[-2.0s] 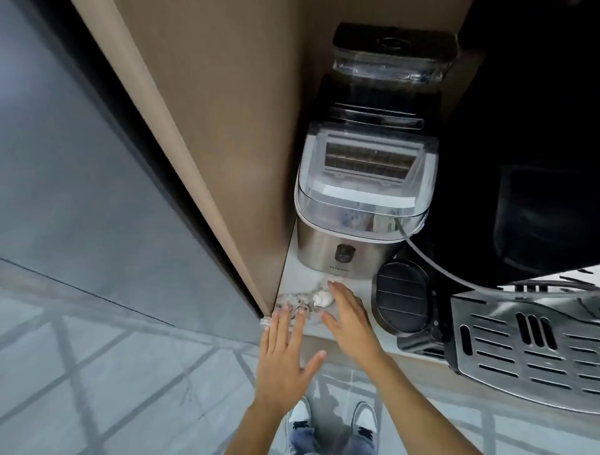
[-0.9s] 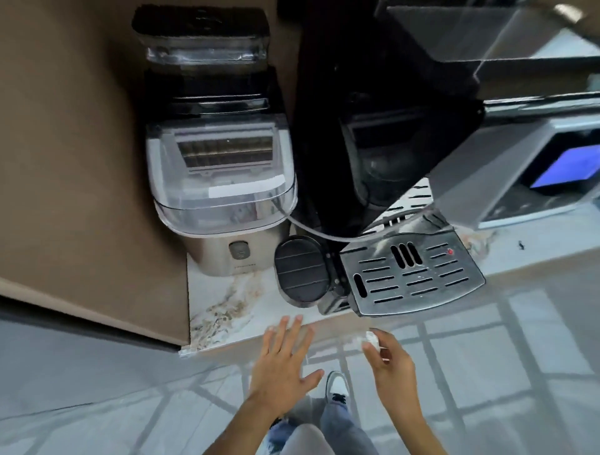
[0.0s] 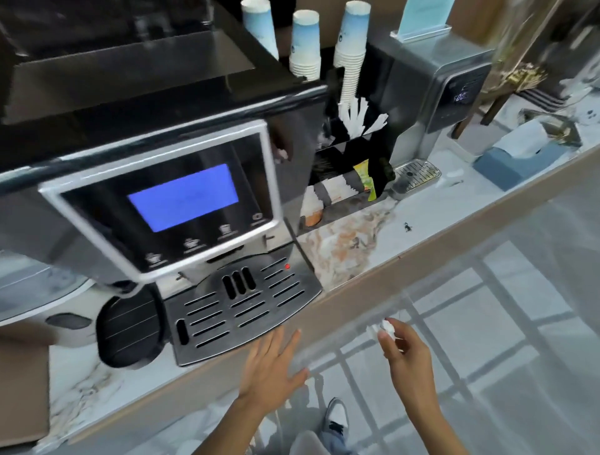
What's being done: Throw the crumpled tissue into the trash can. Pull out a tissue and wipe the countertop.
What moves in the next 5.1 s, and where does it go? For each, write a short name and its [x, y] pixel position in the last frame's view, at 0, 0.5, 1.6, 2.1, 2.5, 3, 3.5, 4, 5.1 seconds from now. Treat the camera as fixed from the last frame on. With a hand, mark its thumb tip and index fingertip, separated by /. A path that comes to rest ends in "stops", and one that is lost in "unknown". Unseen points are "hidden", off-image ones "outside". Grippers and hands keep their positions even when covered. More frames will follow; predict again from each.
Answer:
crumpled white tissue ball: [387, 328] [459, 283] [529, 160] [499, 111] [457, 91] hidden hidden hidden hidden
white tissue sheet: [523, 139] [523, 139] [523, 139] [523, 139] [523, 139] [523, 139] [523, 139] [529, 137] [485, 153]
left hand: [307, 366]/[296, 325] [375, 327]/[359, 296] [471, 217]/[456, 196] [472, 203]/[447, 192] [475, 204]/[450, 194] [480, 196]/[456, 190] [504, 155]/[500, 152] [514, 143]/[520, 142] [471, 172]/[473, 164]
right hand: [382, 332]/[381, 323] [452, 285]/[455, 277] [523, 161]/[521, 159] [496, 116]/[494, 110] [457, 89]/[455, 91] [492, 92]/[486, 92] [549, 129]/[545, 132] [545, 132]/[547, 139] [494, 143]/[496, 133]

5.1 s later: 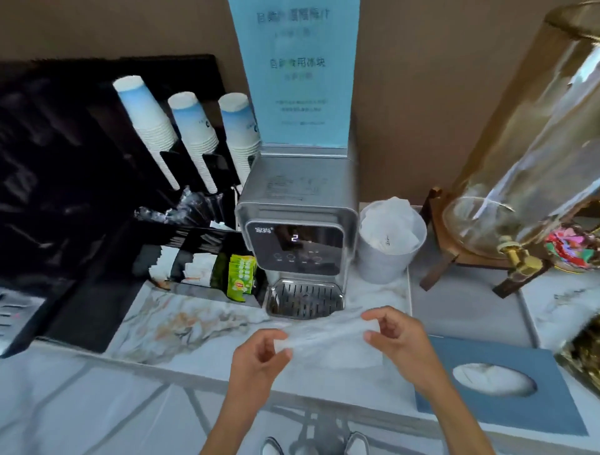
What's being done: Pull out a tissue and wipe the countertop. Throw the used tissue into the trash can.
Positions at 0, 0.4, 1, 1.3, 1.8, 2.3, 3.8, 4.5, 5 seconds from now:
white tissue sheet: [328, 340] [256, 376] [234, 381] [231, 390] [233, 378] [237, 380] [216, 396] [207, 419] [207, 380]
left hand: [288, 350]/[288, 343] [220, 390]/[215, 397] [207, 417]/[211, 421] [207, 418]/[211, 418] [222, 396]/[212, 391] [220, 399]/[232, 373] [224, 407]/[227, 384] [200, 431]/[210, 405] [188, 387]/[204, 364]
right hand: [363, 334]/[362, 323] [285, 344]/[287, 347] [237, 331]/[240, 331] [243, 364]/[230, 347] [246, 381]/[235, 352] [248, 390]/[232, 360] [233, 408]/[213, 405] [206, 405]/[190, 393] [210, 366]/[210, 363]

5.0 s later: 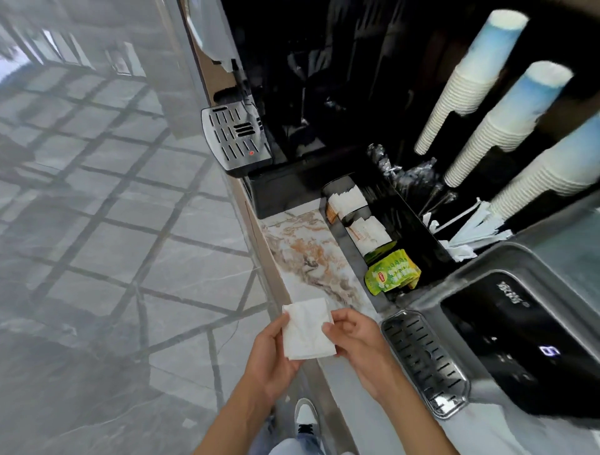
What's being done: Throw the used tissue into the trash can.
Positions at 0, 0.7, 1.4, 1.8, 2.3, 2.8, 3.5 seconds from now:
white tissue sheet: [307, 328] [396, 370] outside outside outside outside outside
left hand: [293, 315]/[312, 311] [397, 369]/[404, 371] outside outside outside outside outside
right hand: [322, 325]/[322, 322] [413, 381]/[412, 401] outside outside outside outside outside

